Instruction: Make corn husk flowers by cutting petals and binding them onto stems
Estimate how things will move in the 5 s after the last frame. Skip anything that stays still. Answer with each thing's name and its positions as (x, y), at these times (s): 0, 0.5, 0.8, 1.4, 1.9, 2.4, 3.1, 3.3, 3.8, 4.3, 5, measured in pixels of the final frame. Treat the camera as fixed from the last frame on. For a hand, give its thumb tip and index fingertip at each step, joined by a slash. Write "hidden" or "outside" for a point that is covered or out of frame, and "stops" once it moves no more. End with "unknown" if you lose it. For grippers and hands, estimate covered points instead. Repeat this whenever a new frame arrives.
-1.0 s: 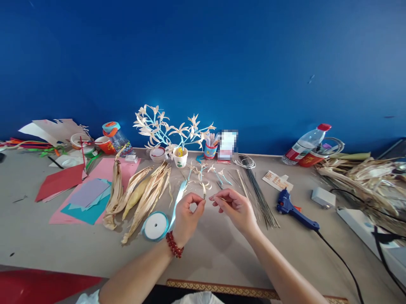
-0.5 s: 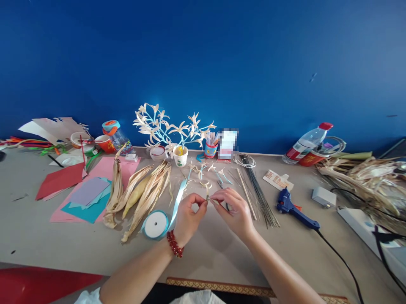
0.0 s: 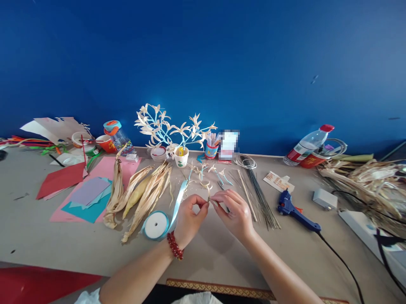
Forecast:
right hand: (216, 201)/(211, 201) (217, 201)/(211, 200) (217, 201)/(210, 201) (215, 201)/(216, 201) (215, 201)/(216, 201) (215, 202)/(217, 202) (217, 204)/(219, 203) (219, 203)/(220, 204) (239, 196)/(237, 196) (299, 219)/(292, 205) (278, 221)/(273, 214)

